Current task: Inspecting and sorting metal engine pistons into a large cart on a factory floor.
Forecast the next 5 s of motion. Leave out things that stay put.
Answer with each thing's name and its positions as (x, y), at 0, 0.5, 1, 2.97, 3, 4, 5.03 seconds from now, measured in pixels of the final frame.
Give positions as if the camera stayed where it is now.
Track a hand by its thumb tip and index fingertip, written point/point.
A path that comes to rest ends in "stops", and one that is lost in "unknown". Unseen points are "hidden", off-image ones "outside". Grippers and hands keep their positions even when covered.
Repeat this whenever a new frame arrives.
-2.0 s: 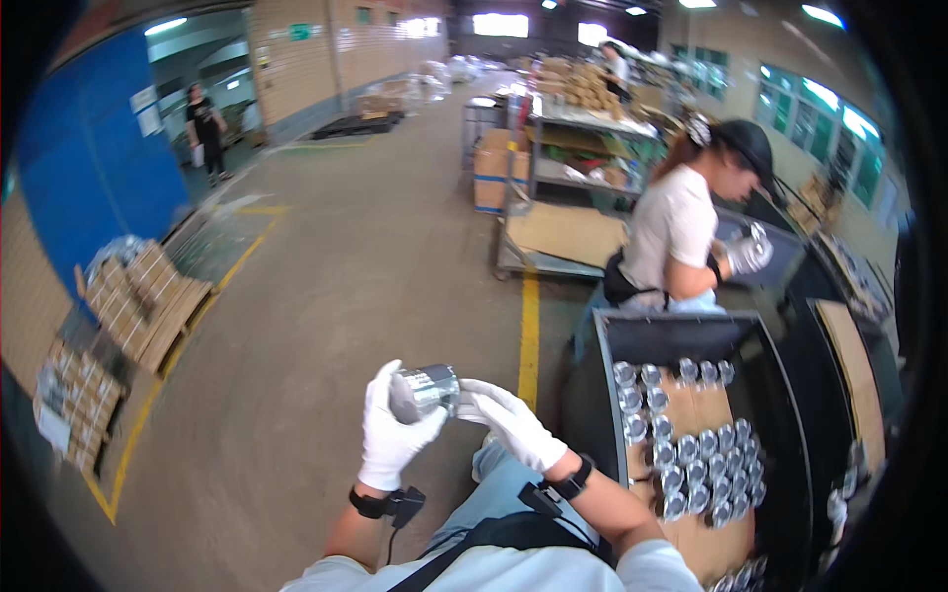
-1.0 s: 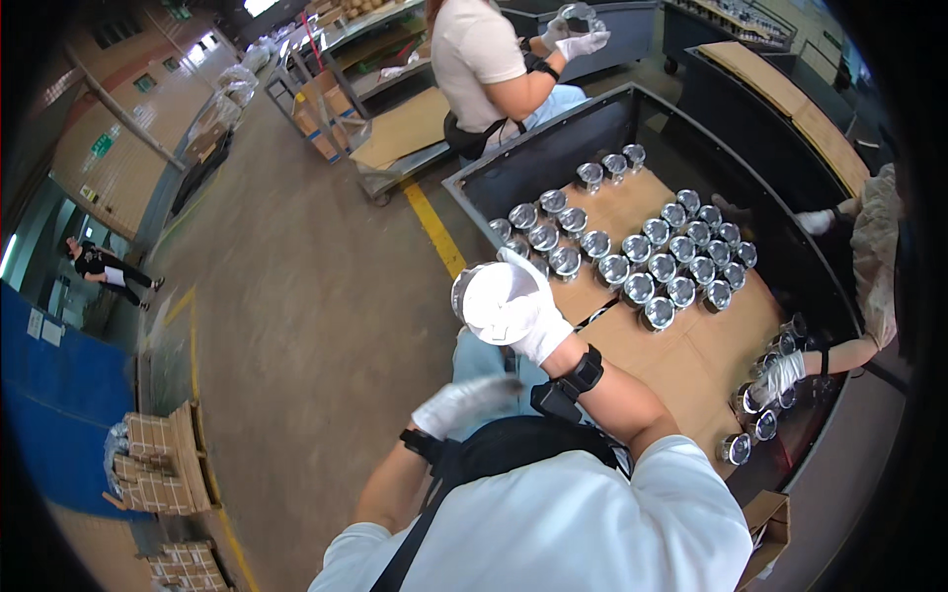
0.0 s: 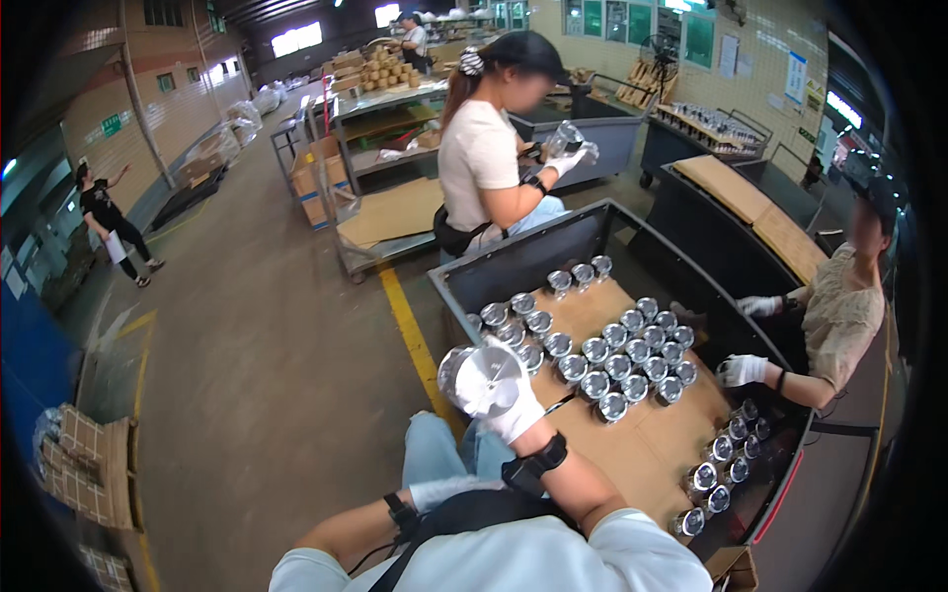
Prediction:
silver piston with dark skirt: (480, 380) (455, 374) (402, 389) (396, 386) (395, 388) (400, 379) (394, 377)
left hand: (495, 475)/(512, 477) (410, 363)/(473, 391) (366, 357)/(432, 354) (357, 373)/(394, 352) (354, 374)/(391, 353) (381, 412)/(382, 347) (442, 425)/(371, 359)
right hand: (492, 340)/(471, 348) (484, 321)/(456, 330) (431, 444)/(438, 350) (422, 420)/(422, 361) (423, 421)/(422, 363) (436, 409)/(449, 386) (476, 442)/(465, 394)

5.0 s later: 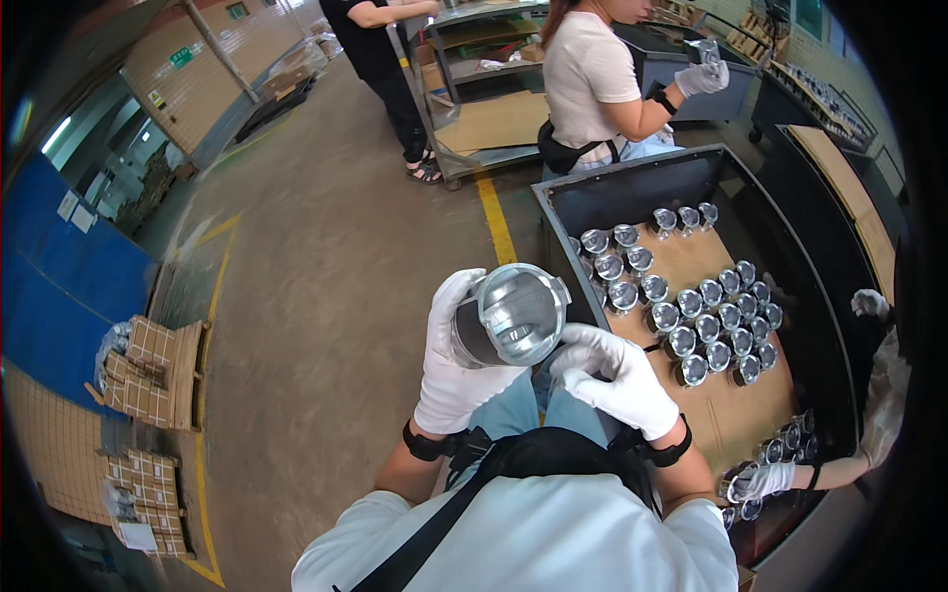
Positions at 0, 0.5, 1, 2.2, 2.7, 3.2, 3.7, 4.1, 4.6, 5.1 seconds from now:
silver piston with dark skirt: (508, 317) (708, 335) (731, 422) (749, 430) stops
silver piston with dark skirt: (747, 369) (747, 369) (747, 369) (719, 409) (643, 348) (535, 353) (539, 342) (566, 326) (520, 331) (522, 319)
left hand: (534, 363)/(469, 277) (590, 363)/(631, 330) (556, 436)/(568, 414) (569, 422)/(568, 409) (576, 387)/(587, 305) (560, 377)/(516, 304) (561, 368)/(516, 296) (566, 356)/(531, 279) (477, 281)/(562, 269) (425, 296)/(542, 273)
right hand: (566, 390)/(563, 332) (644, 329)/(631, 339) (721, 417)/(720, 416) (715, 407)/(719, 408) (667, 335)/(660, 329) (548, 280)/(527, 291) (562, 353)/(540, 332) (574, 347)/(559, 325) (572, 355)/(573, 279) (539, 370)/(564, 261)

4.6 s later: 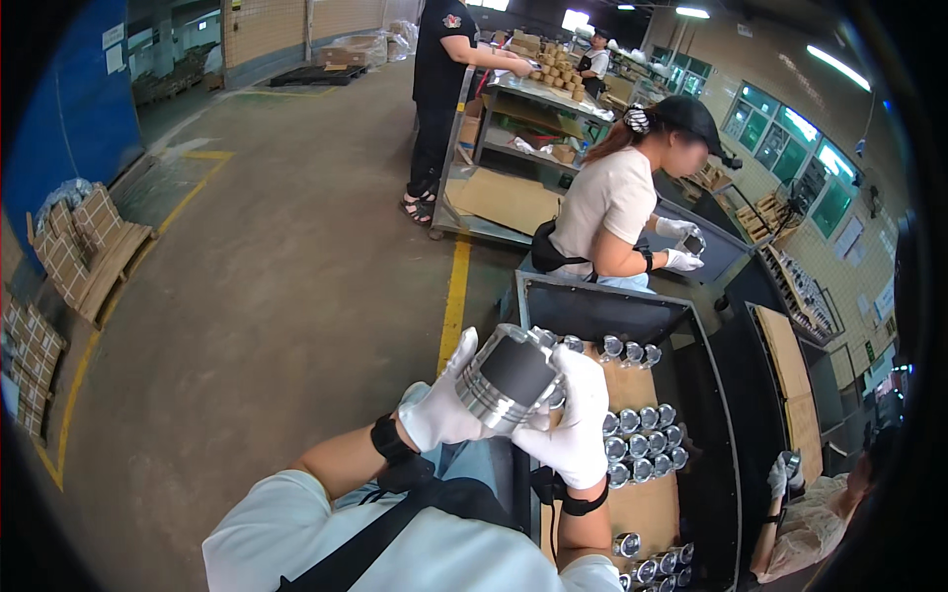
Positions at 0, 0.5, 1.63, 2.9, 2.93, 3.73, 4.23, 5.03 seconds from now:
silver piston with dark skirt: (508, 379) (499, 370) (506, 372) (496, 360) (495, 360) (505, 366) (463, 353) (494, 372)
left hand: (458, 326)/(537, 346) (415, 319)/(516, 342) (493, 420)/(485, 321) (453, 384)/(500, 342) (455, 385)/(499, 341) (491, 436)/(452, 305) (430, 378)/(470, 314) (482, 427)/(462, 322)
right hand: (520, 418)/(552, 355) (486, 421)/(545, 339) (497, 416)/(545, 350) (488, 417)/(548, 338) (488, 417)/(548, 338) (498, 408)/(533, 360) (458, 430)/(511, 353) (475, 443)/(508, 371)

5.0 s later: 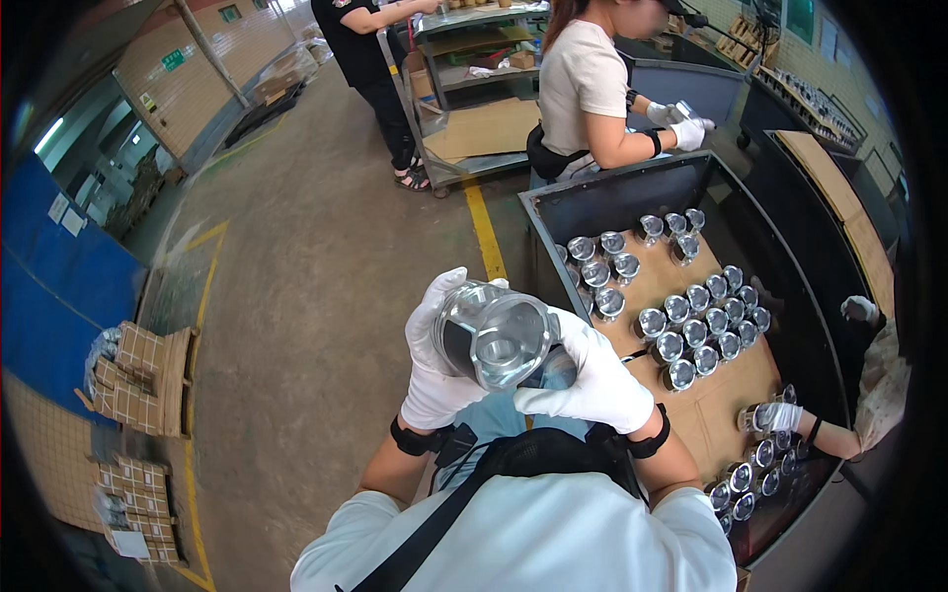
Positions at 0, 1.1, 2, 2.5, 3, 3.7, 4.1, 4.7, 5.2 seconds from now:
silver piston with dark skirt: (498, 336) (741, 411) (747, 434) stops
silver piston with dark skirt: (678, 376) (678, 376) (678, 379) (677, 389) (542, 335) (533, 353) (537, 351) (524, 344) (508, 326)
left hand: (525, 386)/(442, 298) (570, 391)/(590, 357) (574, 397)/(601, 363) (543, 397)/(548, 371) (565, 379)/(544, 288) (543, 377)/(520, 309) (546, 382)/(526, 304) (470, 335)/(559, 329) (445, 342)/(515, 287)
right hand: (522, 406)/(526, 318) (711, 409)/(712, 410) (666, 380)/(664, 375) (665, 374)/(671, 378) (575, 341)/(562, 318) (543, 342)/(533, 335) (545, 345)/(542, 337) (564, 321)/(554, 299) (526, 369)/(548, 274)

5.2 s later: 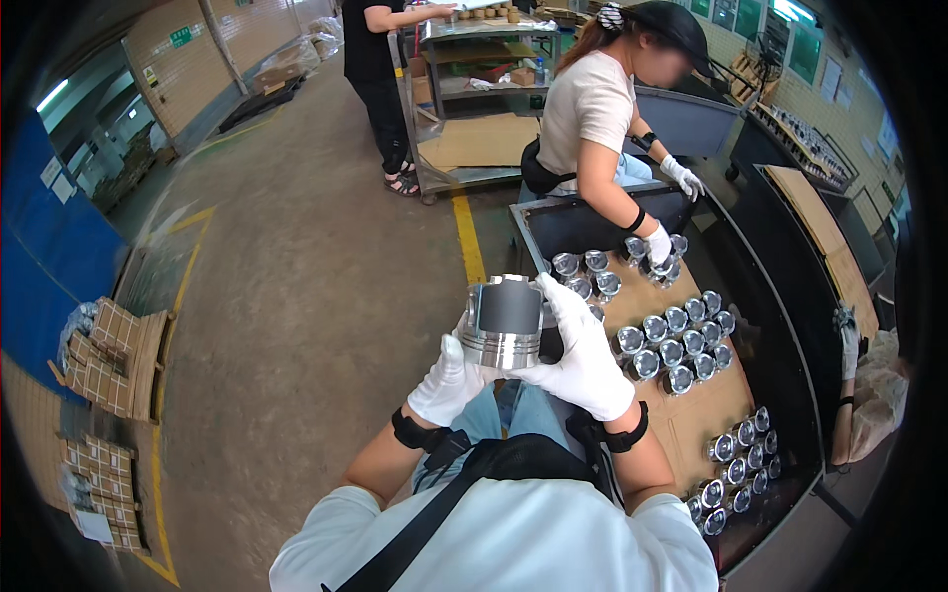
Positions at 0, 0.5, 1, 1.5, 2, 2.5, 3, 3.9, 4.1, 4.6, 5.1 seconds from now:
silver piston with dark skirt: (502, 321) (509, 321) (496, 313) (511, 312) (529, 322) (511, 308) (513, 314) (456, 322) (475, 308) (524, 308) (663, 342)
left hand: (439, 334)/(506, 289) (512, 369)/(505, 282) (516, 354)/(448, 288) (517, 360)/(458, 310) (446, 339)/(531, 308) (481, 354)/(494, 274) (530, 379)/(464, 277) (489, 372)/(481, 282) (509, 372)/(446, 277) (530, 374)/(462, 273) (580, 381)/(587, 292)
right hand: (512, 369)/(540, 278) (522, 366)/(545, 280) (526, 367)/(557, 277) (495, 378)/(526, 289) (521, 377)/(543, 287) (510, 370)/(553, 258) (517, 355)/(534, 287) (520, 379)/(538, 318) (525, 377)/(551, 295) (558, 363)/(577, 330) (601, 356)/(611, 346)

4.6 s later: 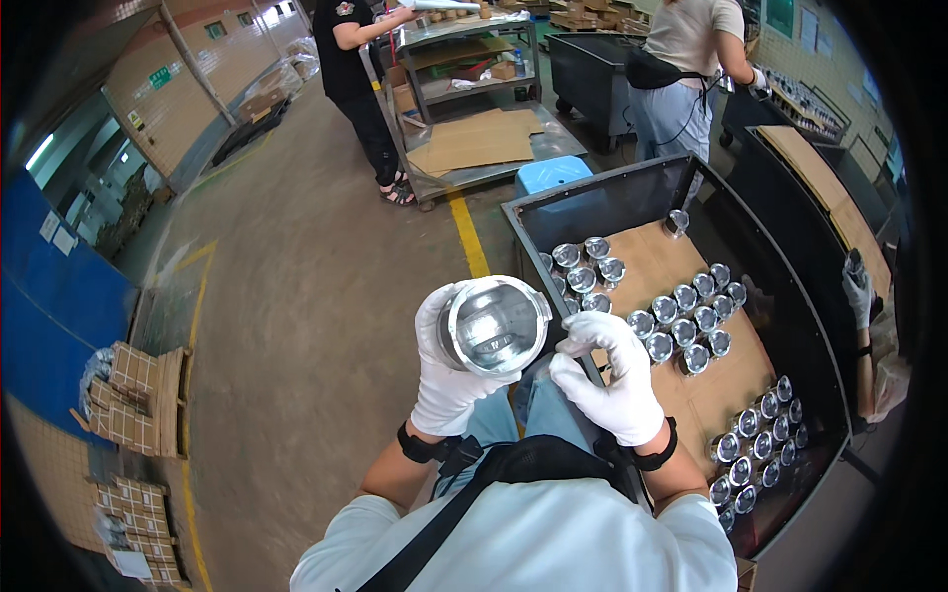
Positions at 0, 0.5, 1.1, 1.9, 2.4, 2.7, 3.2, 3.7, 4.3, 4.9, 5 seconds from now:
silver piston with dark skirt: (493, 326) (663, 335) (702, 460) (704, 465) (704, 465) (704, 465) (704, 465) hidden hidden hidden hidden
silver piston with dark skirt: (658, 346) (658, 346) (658, 346) (655, 351) (640, 360) (630, 329) (597, 327) (554, 332) (506, 329) stops
left hand: (528, 380)/(449, 285) (585, 380)/(585, 287) (552, 400)/(580, 362) (565, 406)/(590, 369) (567, 396)/(597, 352) (589, 378)/(605, 312) (565, 363)/(568, 304) (507, 283)/(586, 297) (463, 291)/(514, 271) (442, 294)/(482, 266) (456, 308)/(474, 262)
right hand: (557, 367)/(571, 331) (605, 352)/(615, 340) (675, 459)/(683, 462) (645, 357)/(645, 355) (662, 329)/(650, 331) (635, 277)/(616, 280) (602, 263)/(585, 274) (588, 262)/(565, 285) (519, 372)/(541, 287) (521, 354)/(546, 264) (517, 359)/(521, 272)

